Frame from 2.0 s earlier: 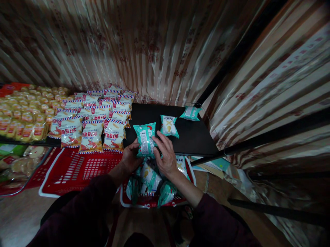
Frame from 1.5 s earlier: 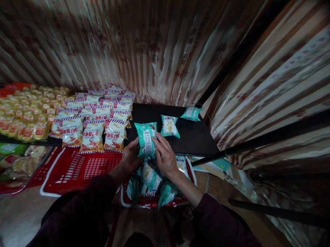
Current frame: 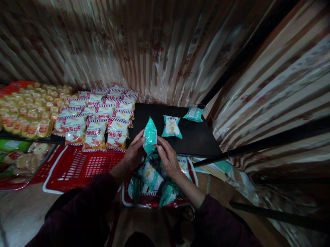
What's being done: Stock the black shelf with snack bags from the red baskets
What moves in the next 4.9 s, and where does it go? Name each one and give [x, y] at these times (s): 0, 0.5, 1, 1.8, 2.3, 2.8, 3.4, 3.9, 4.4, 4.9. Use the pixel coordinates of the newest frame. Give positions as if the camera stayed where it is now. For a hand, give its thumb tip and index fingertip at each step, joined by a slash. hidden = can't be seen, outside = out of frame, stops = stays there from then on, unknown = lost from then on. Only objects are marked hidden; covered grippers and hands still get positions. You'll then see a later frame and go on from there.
teal and white snack bag: [150, 136] [151, 137] [151, 137] [150, 135] [151, 129] [150, 112] [149, 103] [148, 102] stops
left hand: [145, 138]/[146, 129] [147, 138]/[146, 130] [152, 143]/[144, 129] [146, 143]/[143, 132] [145, 138]/[144, 130] [144, 119]/[145, 113] [144, 109]/[144, 104] stops
right hand: [159, 147]/[155, 137] [158, 147]/[155, 136] [155, 148]/[153, 136] [153, 143]/[154, 133] [153, 136]/[155, 128] [151, 119]/[154, 115] [151, 108]/[153, 106] [149, 106]/[152, 104] stops

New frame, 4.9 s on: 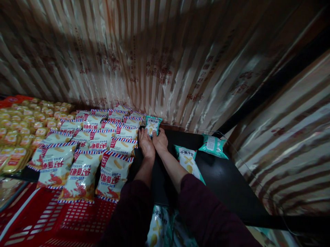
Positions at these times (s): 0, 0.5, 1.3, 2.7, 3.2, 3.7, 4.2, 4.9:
teal and white snack bag: [189, 164] [189, 164] hidden [186, 164] [176, 178] [171, 184] [171, 190] [181, 190]
left hand: [147, 136]/[147, 128] [149, 136]/[151, 129] [149, 136]/[151, 129] [180, 170]/[180, 161] [171, 188]/[169, 175] [167, 186]/[158, 174] [172, 193]/[163, 171] [179, 208]/[172, 187]
right hand: [155, 131]/[159, 128] [156, 120]/[157, 116] [152, 115]/[152, 116] [194, 166]/[193, 158] [182, 185]/[181, 172] [176, 194]/[180, 179] [189, 180]/[184, 175] [193, 172]/[194, 174]

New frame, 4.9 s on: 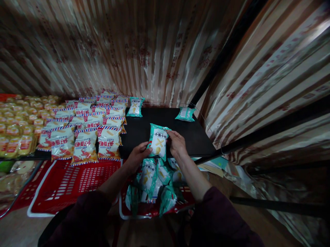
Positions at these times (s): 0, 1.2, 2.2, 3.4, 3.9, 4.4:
teal and white snack bag: [158, 142] [149, 137] [152, 136] [144, 138] [151, 150] [152, 149]
left hand: [154, 148]/[153, 142] [147, 143]/[141, 135] [149, 145]/[145, 135] [146, 144]/[147, 142] unknown
right hand: [166, 130]/[169, 132] [155, 145]/[157, 141] [157, 146]/[156, 138] [146, 155]/[142, 150] [161, 134]/[161, 135] [162, 133]/[162, 137]

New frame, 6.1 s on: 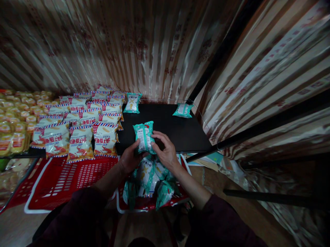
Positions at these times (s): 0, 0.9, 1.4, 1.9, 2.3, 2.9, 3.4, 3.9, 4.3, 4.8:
teal and white snack bag: [145, 139] [141, 136] [144, 132] [144, 132] [145, 132] [145, 131] [143, 132] [140, 132] [140, 130] [136, 123]
left hand: [143, 142]/[145, 139] [141, 138]/[143, 136] [141, 137]/[143, 130] [145, 140]/[140, 132] [143, 140]/[139, 132] [141, 147]/[139, 132] [137, 147]/[137, 132] [135, 145]/[135, 130] [134, 143]/[134, 129] [130, 134]/[131, 122]
right hand: [152, 143]/[150, 137] [149, 150]/[143, 137] [150, 147]/[148, 133] [148, 148]/[150, 133] [144, 147]/[150, 132] [149, 139]/[152, 131] [146, 139]/[148, 133] [144, 139]/[145, 133] [143, 137]/[143, 132] [138, 131]/[139, 126]

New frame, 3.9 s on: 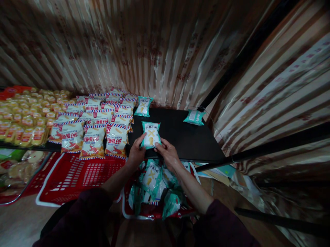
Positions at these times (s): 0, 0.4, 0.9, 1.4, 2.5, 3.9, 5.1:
teal and white snack bag: [151, 136] [150, 134] [147, 127] [146, 119] [143, 113] [141, 112] [139, 111]
left hand: [145, 148]/[146, 133] [143, 147]/[144, 132] [140, 137]/[142, 125] [141, 131]/[141, 119] [141, 123]/[140, 112] [141, 121]/[140, 112] [140, 120]/[138, 111]
right hand: [155, 143]/[156, 137] [154, 141]/[154, 135] [149, 135]/[150, 129] [148, 128]/[148, 123] [145, 121]/[146, 117] unknown

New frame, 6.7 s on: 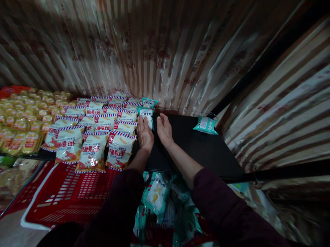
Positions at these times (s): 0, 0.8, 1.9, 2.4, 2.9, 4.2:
teal and white snack bag: [156, 193] [156, 193] [154, 194] [151, 193] [148, 198] [160, 173]
left hand: [147, 127]/[146, 117] [156, 172]/[164, 168] [151, 190]/[153, 183] [148, 190]/[150, 183] [142, 201]/[149, 192] [155, 165]/[155, 167]
right hand: [159, 117]/[159, 113] [165, 178]/[159, 175] [164, 180]/[161, 175] [160, 180]/[161, 184] [158, 191]/[159, 192] [171, 171]/[165, 171]

